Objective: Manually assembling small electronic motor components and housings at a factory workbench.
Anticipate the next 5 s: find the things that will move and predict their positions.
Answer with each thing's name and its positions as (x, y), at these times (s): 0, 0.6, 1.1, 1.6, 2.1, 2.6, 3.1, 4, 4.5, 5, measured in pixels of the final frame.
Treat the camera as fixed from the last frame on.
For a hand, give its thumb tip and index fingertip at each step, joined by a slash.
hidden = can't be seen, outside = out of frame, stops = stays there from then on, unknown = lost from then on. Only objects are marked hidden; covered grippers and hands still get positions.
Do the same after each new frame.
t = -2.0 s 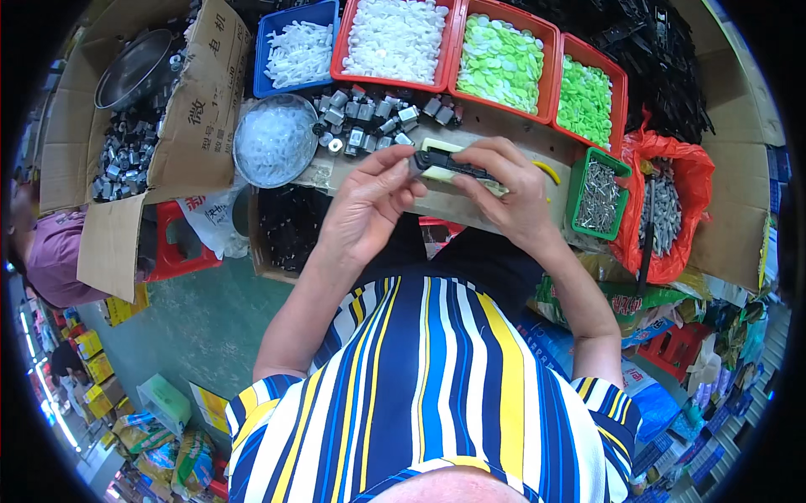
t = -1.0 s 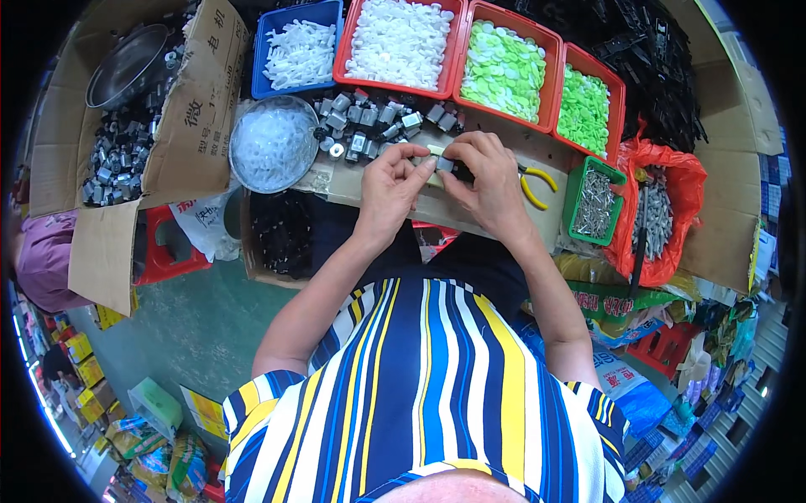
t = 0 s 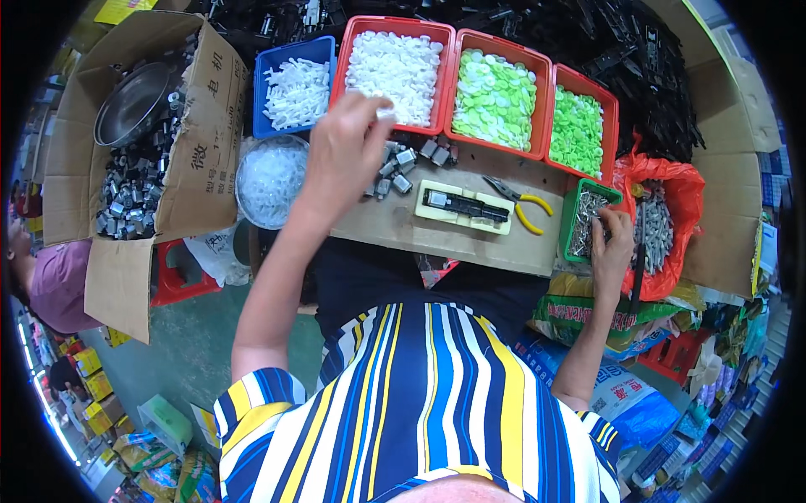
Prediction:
white plastic gear: (385, 116) (354, 79) (452, 167) (452, 176) (465, 189) (457, 201) (450, 203) (450, 201) hidden hidden
thin metal axle pin: hidden (604, 208) (465, 170) (468, 184) (470, 196) (459, 206) (451, 203) hidden hidden hidden
left hand: (386, 124)/(386, 106) (358, 80)/(349, 70) (449, 176)/(448, 170) (447, 185)/(448, 179) (459, 198)/(459, 188) (456, 220)/(455, 197) (437, 225)/(439, 202) (442, 225)/(446, 209) (458, 135)/(460, 124) (466, 99)/(467, 95)
right hand: (599, 220)/(603, 214) (607, 216)/(609, 210) (476, 173)/(476, 161) (461, 191)/(464, 176) (473, 190)/(469, 180) (467, 204)/(471, 197) (461, 206)/(465, 198) (483, 208)/(487, 201) (595, 215)/(599, 208) (600, 220)/(602, 216)

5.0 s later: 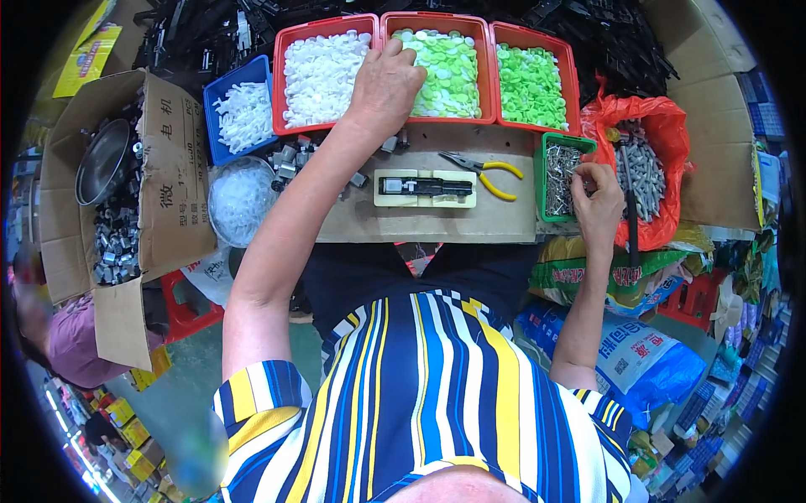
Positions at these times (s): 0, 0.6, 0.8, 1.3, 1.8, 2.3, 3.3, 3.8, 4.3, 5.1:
pale green plastic gear: hidden (461, 124) (480, 154) (466, 156) (470, 179) (445, 179) (418, 189) (412, 184) hidden hidden
thin metal axle pin: hidden (581, 170) (509, 169) (474, 163) (472, 180) (445, 183) hidden hidden hidden hidden
left hand: (411, 80)/(412, 77) (453, 119)/(452, 118) (472, 151)/(473, 148) (458, 161)/(458, 153) (461, 179)/(463, 175) (434, 181)/(439, 181) (410, 220)/(418, 196) (406, 215)/(414, 195) (446, 195)/(464, 173) (502, 110)/(496, 109)
right hand: (579, 175)/(581, 171) (582, 176)/(584, 170) (517, 175)/(521, 170) (484, 172)/(489, 168) (479, 182)/(483, 179) (456, 189)/(463, 178) (428, 191)/(432, 185) (431, 198)/(425, 182) (564, 178)/(568, 168) (568, 182)/(573, 181)

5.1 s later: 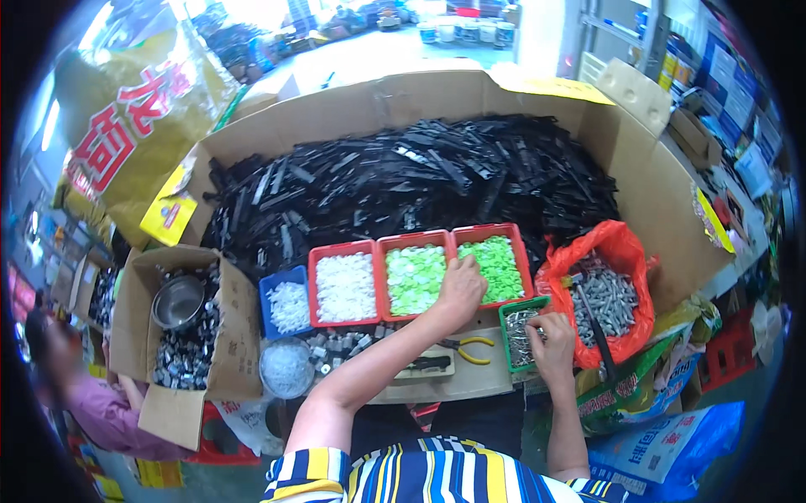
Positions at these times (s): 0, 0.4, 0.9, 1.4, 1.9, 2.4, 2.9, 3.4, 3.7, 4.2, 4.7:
bright green plastic gear: hidden hidden (462, 322) (444, 329) (441, 333) (435, 344) (432, 353) (423, 351) (413, 355) stops
thin metal axle pin: hidden (541, 318) (468, 324) (452, 329) (447, 334) (443, 339) (438, 351) hidden hidden hidden hidden
left hand: (474, 289)/(471, 289) (469, 274)/(471, 274) (454, 320)/(456, 316) (442, 327)/(447, 321) (439, 330)/(443, 328) (440, 339)/(440, 338) (432, 344)/(433, 346) (428, 357)/(427, 345) (425, 366)/(421, 351) (413, 383)/(412, 369) (407, 382)/(417, 364)
right hand: (530, 329)/(534, 327) (542, 326)/(544, 323) (476, 326)/(475, 317) (460, 331)/(456, 323) (457, 335)/(455, 331) (446, 345)/(445, 336) (442, 355)/(440, 347) (435, 355)/(437, 350) (427, 359)/(430, 355) stops

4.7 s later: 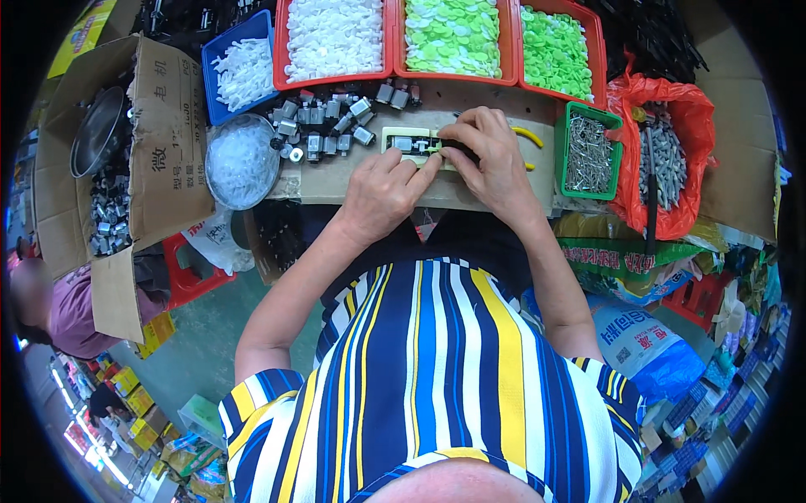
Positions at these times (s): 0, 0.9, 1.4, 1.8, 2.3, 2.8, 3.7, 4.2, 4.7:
white plastic linkage arm: hidden hidden hidden hidden (242, 44) (241, 25) (245, 117) (254, 124) (298, 128)
gray plastic plunger rod: hidden hidden hidden hidden hidden (666, 138) (631, 119) (615, 116) (399, 132)
left hand: (416, 182)/(436, 158) (407, 183)/(428, 157) (344, 115)/(340, 100) (248, 50)/(242, 46) (242, 56)/(229, 37) (233, 30)/(239, 32) (241, 119)/(236, 113) (252, 127)/(249, 123) (278, 134)/(276, 122)
right hand: (449, 149)/(452, 140) (658, 156)/(661, 144) (676, 159)/(681, 156) (674, 159)/(678, 154) (657, 152)/(662, 145) (663, 145)/(665, 137) (638, 130)/(637, 116) (619, 128)/(620, 114) (422, 144)/(414, 130)

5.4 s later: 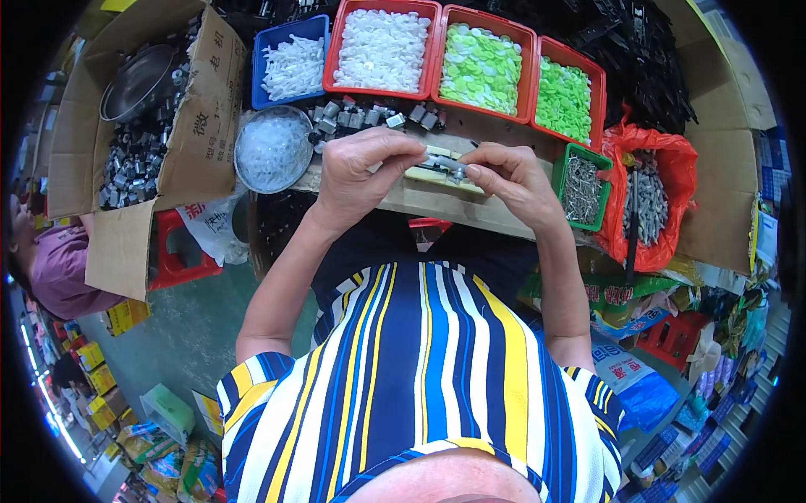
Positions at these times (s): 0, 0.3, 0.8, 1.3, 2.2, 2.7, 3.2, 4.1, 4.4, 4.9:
white plastic linkage arm: (435, 158) (434, 162) (459, 168) (468, 170) hidden hidden hidden hidden hidden hidden
gray plastic plunger rod: (455, 167) (461, 169) (481, 172) (483, 173) (481, 175) (481, 175) (481, 175) hidden hidden hidden
black plastic housing cover: hidden hidden hidden hidden hidden hidden (480, 132) (439, 164) (463, 169) (462, 168)
yellow-headed mallet with black handle: (633, 220) (633, 220) (633, 220) (633, 220) (633, 220) (633, 220) (633, 220) (633, 220) (633, 220) (634, 197)
left hand: (415, 157)/(418, 146) (434, 172)/(438, 156) (440, 173)/(447, 155) (459, 177)/(460, 167) (457, 177)/(459, 168) (457, 176)/(459, 160) (460, 126)/(461, 119) (431, 143)/(425, 129) (464, 203)/(454, 147) (461, 215)/(453, 150)
right hand: (464, 169)/(457, 167) (476, 174)/(470, 173) (500, 177)/(501, 171) (491, 183)/(495, 169) (530, 121)/(531, 107) (582, 50)/(578, 37) (486, 143)/(484, 115) (464, 183)/(468, 161) (490, 181)/(497, 148) (632, 193)/(638, 192)

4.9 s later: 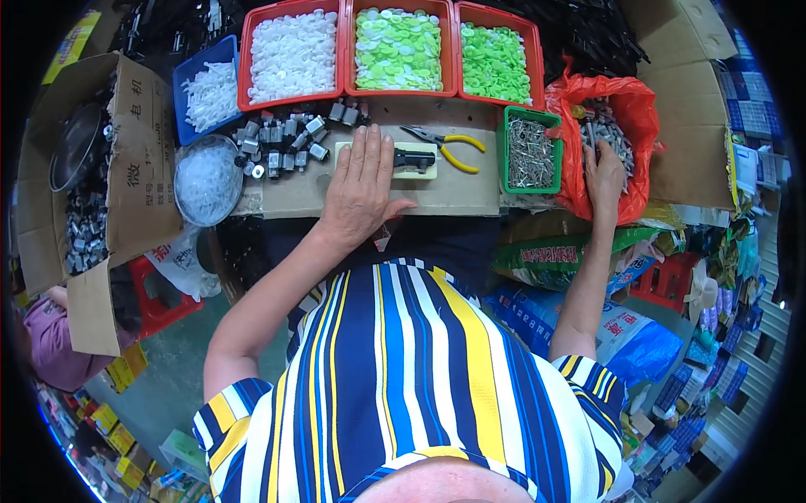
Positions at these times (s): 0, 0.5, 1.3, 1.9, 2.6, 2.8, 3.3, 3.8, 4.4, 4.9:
black plastic housing with motor: hidden hidden hidden hidden hidden hidden hidden hidden (377, 127) (367, 162)
black plastic housing cover: (403, 157) (403, 157) (403, 157) (403, 157) (403, 157) (403, 157) (403, 157) (414, 159) (381, 121) (370, 157)
yellow-headed mallet with black handle: (593, 148) (487, 162) (445, 176) (408, 159) (424, 176) (446, 158) (462, 185) (586, 150) (607, 171) (607, 171)
left hand: (407, 204)/(384, 139) (407, 200)/(387, 136) (412, 201)/(389, 140) (413, 217)/(403, 171) (376, 203)/(375, 170) (384, 197)/(385, 165) (396, 188)/(394, 158) (398, 175)/(402, 146) (380, 143)/(379, 110) (371, 169)/(369, 146)
right hand: (590, 145)/(597, 143) (485, 181)/(484, 163) (452, 188)/(448, 161) (416, 166)/(408, 133) (431, 183)/(427, 157) (448, 165)/(449, 136) (465, 191)/(466, 168) (582, 147)/(586, 136) (513, 159)/(517, 139) (455, 160)/(456, 145)

